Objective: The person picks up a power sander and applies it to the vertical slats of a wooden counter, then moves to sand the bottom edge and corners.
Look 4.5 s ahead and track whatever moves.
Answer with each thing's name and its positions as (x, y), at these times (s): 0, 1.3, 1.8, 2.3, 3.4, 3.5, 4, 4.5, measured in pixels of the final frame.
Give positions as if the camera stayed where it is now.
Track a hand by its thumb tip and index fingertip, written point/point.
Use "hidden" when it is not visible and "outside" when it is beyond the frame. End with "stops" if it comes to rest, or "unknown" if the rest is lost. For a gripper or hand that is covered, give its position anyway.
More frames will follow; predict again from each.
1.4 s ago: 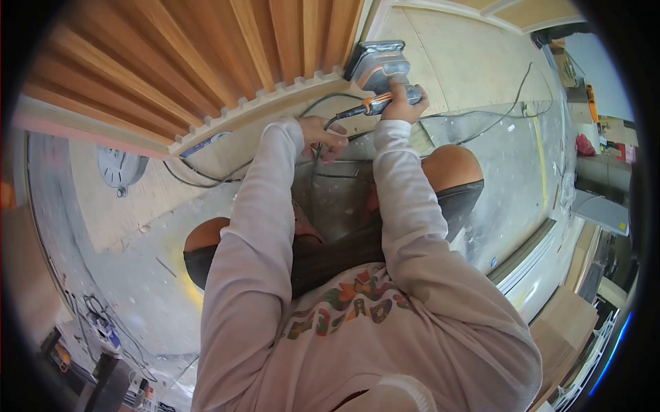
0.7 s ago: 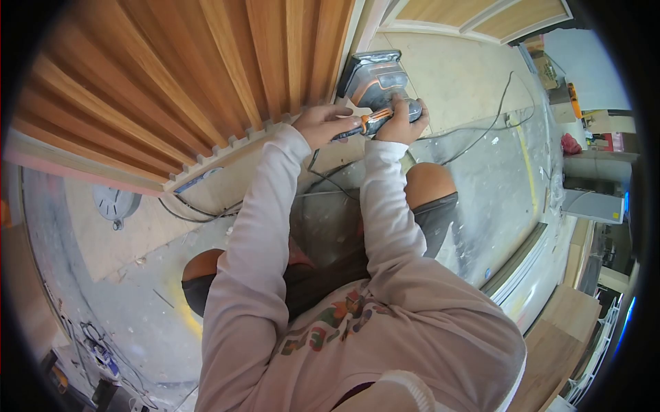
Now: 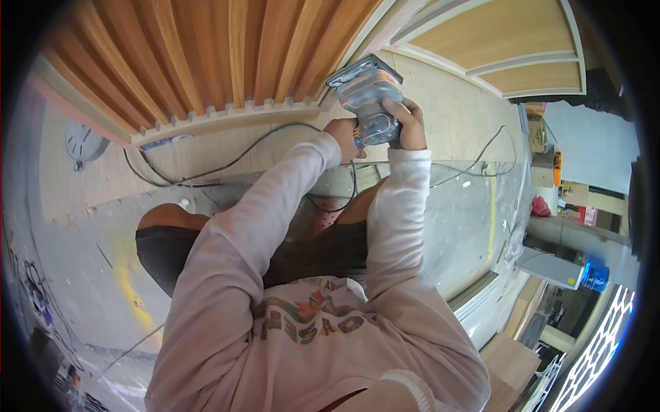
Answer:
gray and orange power sander: (370, 97) (358, 114) (358, 114) (360, 113) (370, 116) (367, 117) (358, 113) (358, 111)
left hand: (362, 154)/(356, 133) (361, 166)/(354, 146) (359, 168)/(356, 147) (362, 167)/(359, 147) (350, 155)/(347, 145) (350, 152)/(345, 141) (342, 138)/(337, 130) (347, 139)/(343, 131)
right hand: (383, 100)/(397, 97) (353, 121)/(357, 120) (352, 125)/(359, 121) (352, 123)/(362, 121) (362, 125)/(374, 134) (358, 129)/(373, 137) (352, 125)/(363, 133) (356, 124)/(367, 129)

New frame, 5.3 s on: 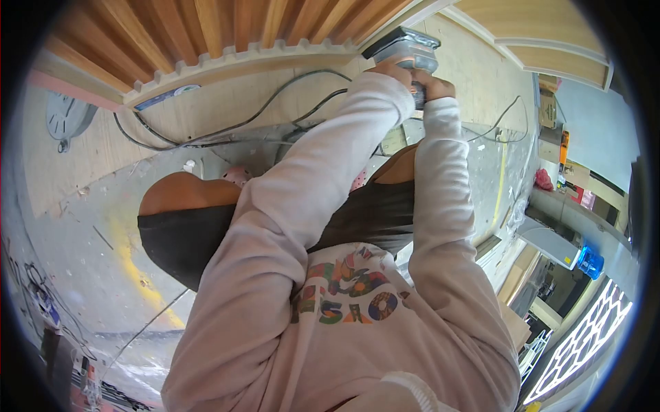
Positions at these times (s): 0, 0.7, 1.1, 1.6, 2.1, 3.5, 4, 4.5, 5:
gray and orange power sander: (408, 58) (398, 58) (405, 60) (406, 57) (411, 57) (447, 51) (448, 52) (500, 31) (475, 39)
left hand: (399, 92)/(396, 78) (386, 97)/(382, 83) (389, 91)/(384, 83) (388, 95)/(383, 81) (392, 95)/(385, 85) (417, 87)/(411, 76) (418, 93)/(413, 81) (473, 73)/(469, 61) (450, 74)/(448, 67)
right hand: (407, 69)/(412, 75) (397, 69)/(405, 78) (400, 73)/(411, 82) (397, 70)/(409, 80) (408, 65)/(418, 70) (449, 66)/(472, 72) (448, 70)/(475, 74) (506, 52)/(528, 62) (478, 62)/(500, 69)

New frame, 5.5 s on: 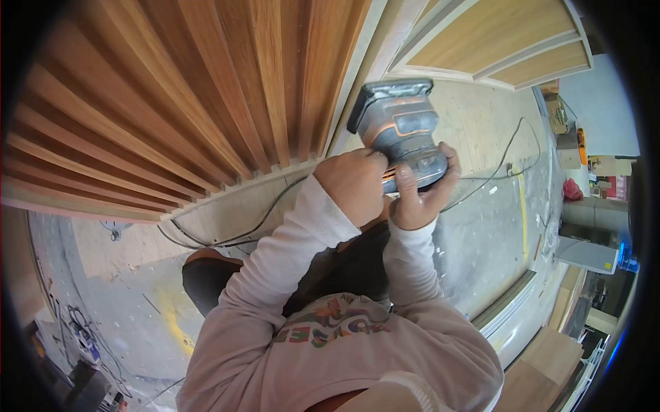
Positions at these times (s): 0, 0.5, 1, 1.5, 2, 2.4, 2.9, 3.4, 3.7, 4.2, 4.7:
gray and orange power sander: (399, 130) (419, 114) (450, 86) (446, 93) (446, 97) (501, 74) (418, 118) (520, 51) (459, 125) (420, 118) (443, 81)
left hand: (377, 182)/(374, 173) (394, 173)/(392, 158) (411, 146)/(404, 135) (410, 150)/(399, 136) (408, 148)/(398, 135) (443, 121)/(437, 85) (389, 172)/(380, 152) (473, 135)/(475, 99) (416, 194)/(431, 172) unknown
right hand: (397, 166)/(442, 143) (410, 150)/(465, 131) (456, 117)/(494, 107) (432, 156)/(492, 109) (417, 173)/(492, 110) (464, 139)/(541, 81) (384, 183)/(454, 134) (507, 146)/(555, 101) (462, 160)/(504, 132) (410, 147)/(471, 131) (425, 107)/(507, 105)

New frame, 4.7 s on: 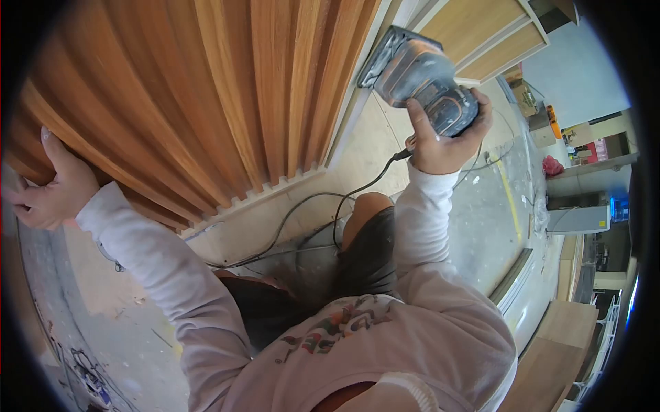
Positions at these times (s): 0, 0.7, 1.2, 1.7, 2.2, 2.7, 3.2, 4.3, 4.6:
gray and orange power sander: (421, 80) (457, 39) outside hidden hidden hidden hidden hidden hidden
right hand: (411, 101)/(469, 89) (450, 58)/(511, 46) unknown

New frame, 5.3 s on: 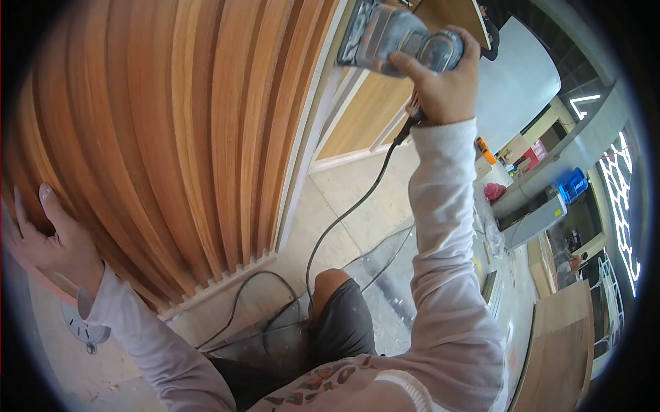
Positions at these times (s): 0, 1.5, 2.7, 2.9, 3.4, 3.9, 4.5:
gray and orange power sander: (397, 41) (365, 113) (391, 55) (398, 45) (402, 43) (402, 35) (358, 131)
right hand: (396, 55)/(448, 29) (363, 132)/(410, 102) (392, 67)/(442, 39) (397, 58)/(447, 38) (401, 52)/(448, 31) (401, 47)/(450, 25) (354, 150)/(400, 121)

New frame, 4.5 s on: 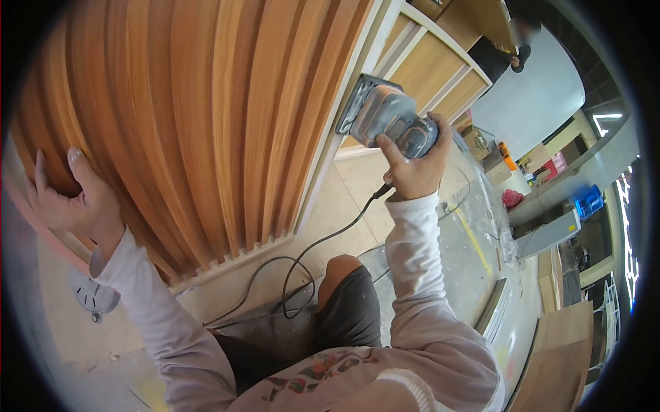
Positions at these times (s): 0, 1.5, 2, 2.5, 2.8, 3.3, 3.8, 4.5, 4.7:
gray and orange power sander: (389, 118) (397, 85) (411, 76) (387, 153) (386, 184) (399, 134) (402, 102) (418, 71) (417, 63)
left hand: (73, 138)/(44, 146) (387, 83)/(412, 85) (398, 66)/(417, 74) (381, 153)/(398, 154) (387, 187)/(396, 188) (404, 133)/(413, 136) (400, 88)/(425, 101) (428, 55)/(443, 74) (425, 51)/(441, 71)
right hand: (383, 137)/(429, 113) (409, 122)/(421, 84) (418, 115)/(431, 74) (397, 190)/(400, 177) (395, 223)/(412, 186) (416, 168)/(427, 126) (419, 135)/(422, 88) (428, 104)/(441, 56) (429, 100)/(442, 51)

